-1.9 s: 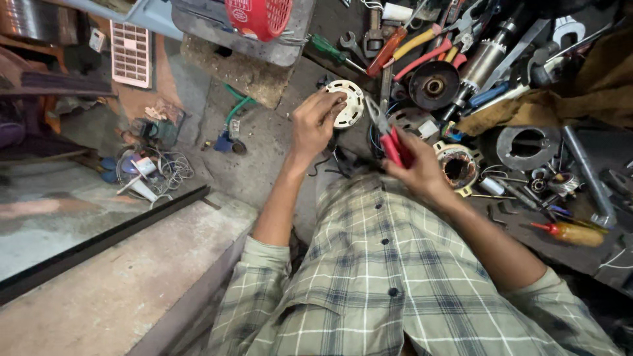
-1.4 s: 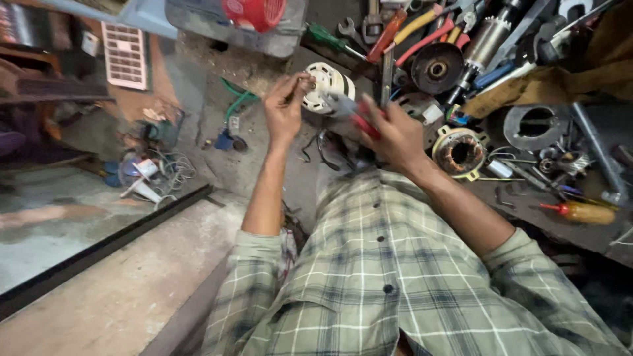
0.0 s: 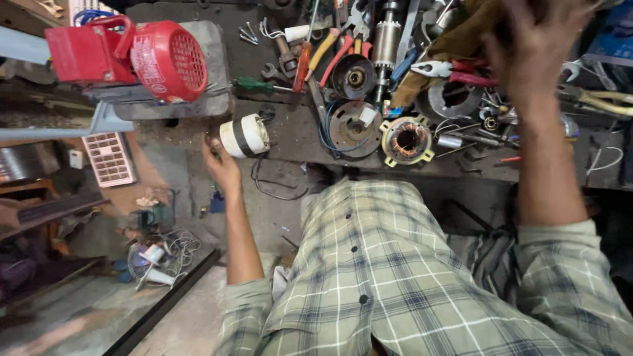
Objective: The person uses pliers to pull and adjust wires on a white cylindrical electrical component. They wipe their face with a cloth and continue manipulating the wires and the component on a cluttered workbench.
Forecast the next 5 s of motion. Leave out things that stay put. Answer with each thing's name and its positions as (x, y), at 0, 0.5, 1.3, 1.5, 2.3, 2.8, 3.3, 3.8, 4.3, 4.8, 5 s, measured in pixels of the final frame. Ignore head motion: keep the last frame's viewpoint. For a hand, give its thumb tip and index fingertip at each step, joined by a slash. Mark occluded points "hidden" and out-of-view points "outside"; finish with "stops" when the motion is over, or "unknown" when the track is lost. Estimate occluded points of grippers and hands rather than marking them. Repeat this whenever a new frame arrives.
white cylindrical motor with black band: (244, 136) (244, 136) (244, 136) (244, 136) (244, 136) (244, 136) (244, 136) (244, 136) (244, 127) (289, 148) (293, 148)
brown cloth rag: (460, 42) (442, 49) (411, 63) (420, 51) (498, 42) (380, 89) (372, 104) (277, 18) hidden hidden hidden
small silver open-ended wrench: hidden hidden hidden hidden hidden hidden hidden hidden hidden (427, 109) (356, 148)
left hand: (217, 133)/(201, 124) (223, 134)/(213, 118) (411, 143)/(417, 95) (440, 167)/(416, 80) (373, 125)/(416, 60) (394, 129)/(395, 59) (361, 120)/(354, 108) (273, 113)/(232, 90) (269, 127)/(216, 119) (299, 170)/(278, 124) (295, 170)/(290, 121)

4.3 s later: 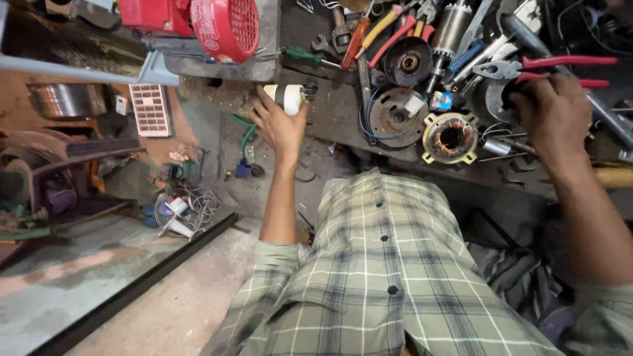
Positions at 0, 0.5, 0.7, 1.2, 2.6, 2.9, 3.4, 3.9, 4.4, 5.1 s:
white cylindrical motor with black band: (284, 98) (325, 126) (328, 127) (329, 126) (345, 121) (338, 125) (313, 124) (333, 133) stops
small silver open-ended wrench: hidden (477, 109) (392, 137) (355, 146) hidden (352, 173) (353, 154) (360, 146) (353, 152) (343, 160)
left hand: (307, 102)/(257, 85) (329, 150)/(317, 100) (325, 150)/(329, 99) (337, 149)/(333, 97) (349, 143)/(353, 91) (343, 146)/(343, 94) (326, 135)/(319, 90) (343, 149)/(343, 99) stops
right hand: (517, 99)/(526, 98) (496, 114)/(503, 114) (403, 146)/(403, 133) (370, 153)/(372, 146) (347, 151)/(357, 146) (357, 177)/(355, 173) (365, 162)/(366, 153) (371, 161)/(362, 146) (354, 162)/(352, 150) (330, 178)/(333, 170)

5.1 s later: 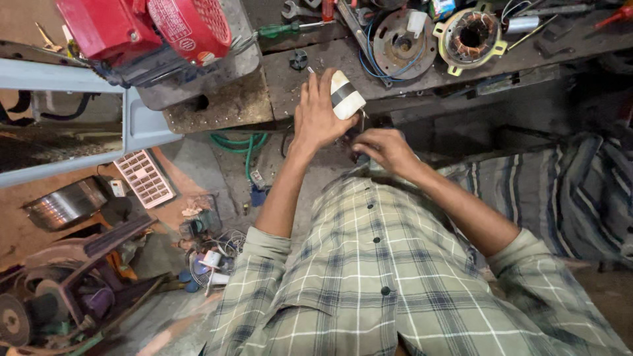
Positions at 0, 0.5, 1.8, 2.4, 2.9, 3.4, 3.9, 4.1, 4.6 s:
small silver open-ended wrench: (361, 127) (400, 106) (373, 91) (369, 102) (372, 89) (370, 92) (370, 92) (377, 94) (377, 87)
left hand: (354, 119)/(330, 67) (353, 117)/(326, 72) (356, 120)/(321, 76) stops
right hand: (356, 151)/(354, 141) (391, 115)/(389, 113) (369, 109)/(376, 101) (366, 110)/(372, 101) (368, 108)/(373, 96) (370, 110)/(375, 95) (370, 110)/(375, 96) (368, 107)/(374, 97) (370, 108)/(379, 96)

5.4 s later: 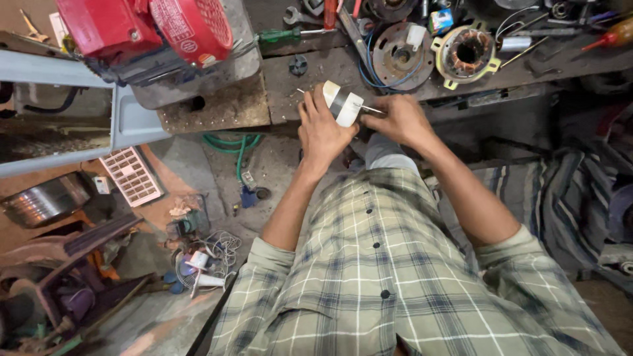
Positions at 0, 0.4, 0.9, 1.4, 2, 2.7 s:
white cylindrical motor with black band: (340, 104) (311, 102) (315, 98) stops
small silver open-ended wrench: (373, 110) (355, 73) (321, 50) stops
left hand: (355, 125)/(318, 83) (329, 122)/(289, 84) (333, 117)/(289, 81) (335, 114)/(291, 79) stops
right hand: (366, 118)/(372, 110) (358, 80)/(359, 69) (341, 107)/(342, 102) (341, 105)/(343, 99) (346, 107)/(354, 101) (346, 105)/(352, 98)

